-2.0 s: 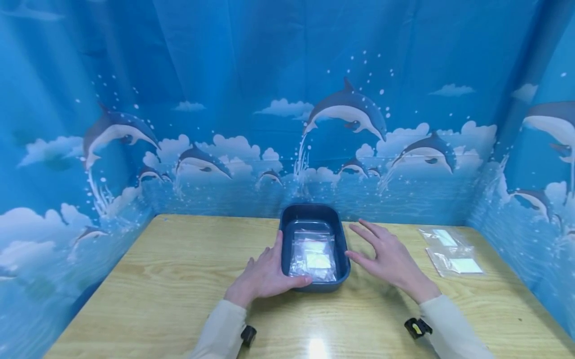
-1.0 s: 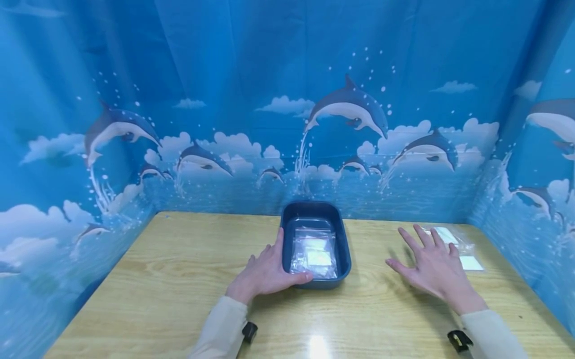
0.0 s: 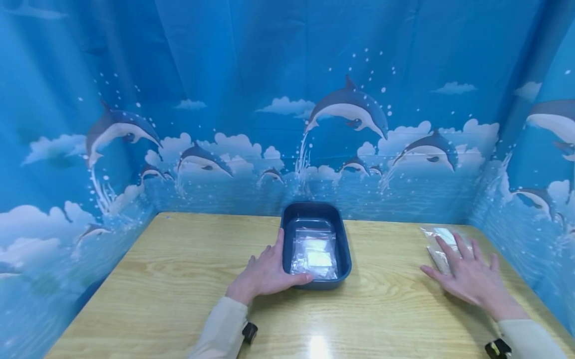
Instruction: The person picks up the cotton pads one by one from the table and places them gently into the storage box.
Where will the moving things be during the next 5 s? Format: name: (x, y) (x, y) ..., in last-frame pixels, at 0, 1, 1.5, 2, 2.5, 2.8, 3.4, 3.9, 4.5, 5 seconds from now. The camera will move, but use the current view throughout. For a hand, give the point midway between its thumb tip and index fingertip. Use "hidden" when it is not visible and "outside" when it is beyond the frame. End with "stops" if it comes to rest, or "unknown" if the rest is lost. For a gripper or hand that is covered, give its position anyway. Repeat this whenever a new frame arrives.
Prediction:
cotton pad in clear plastic bag: (443, 261) (453, 261) (453, 263) (438, 259) (423, 254) (412, 251) (385, 241) (361, 229) (334, 227) (316, 225)
right hand: (430, 250) (458, 259) (454, 262) (441, 261) (425, 256) (414, 254) (389, 243) (365, 231) (339, 226) (321, 225)

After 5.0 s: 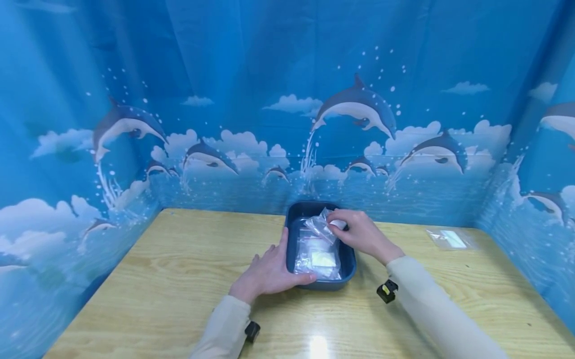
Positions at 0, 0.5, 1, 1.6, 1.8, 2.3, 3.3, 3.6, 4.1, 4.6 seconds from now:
cotton pad in clear plastic bag: (322, 225) (315, 226) (317, 236) stops
right hand: (326, 225) (317, 227) (321, 225) (341, 228) (355, 229) (382, 231) (417, 234) (428, 230) (442, 229) (449, 232)

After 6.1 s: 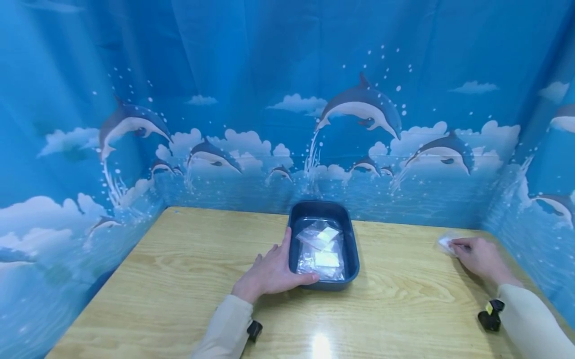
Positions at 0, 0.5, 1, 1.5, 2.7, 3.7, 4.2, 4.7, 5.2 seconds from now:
cotton pad in clear plastic bag: (449, 244) (438, 244) (419, 240) (403, 238) (362, 226) (331, 221) (327, 224) (322, 237) (321, 240)
right hand: (451, 245) (439, 245) (422, 242) (406, 240) (365, 230) (333, 225) (326, 227) (325, 239) (320, 251)

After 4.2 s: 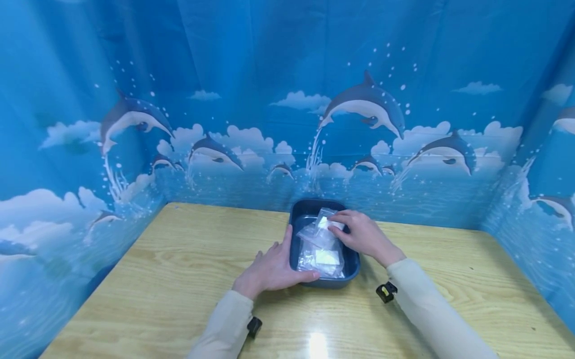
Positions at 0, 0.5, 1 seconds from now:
cotton pad in clear plastic bag: (328, 222) (323, 235) (322, 238)
right hand: (327, 225) (326, 237) (321, 249)

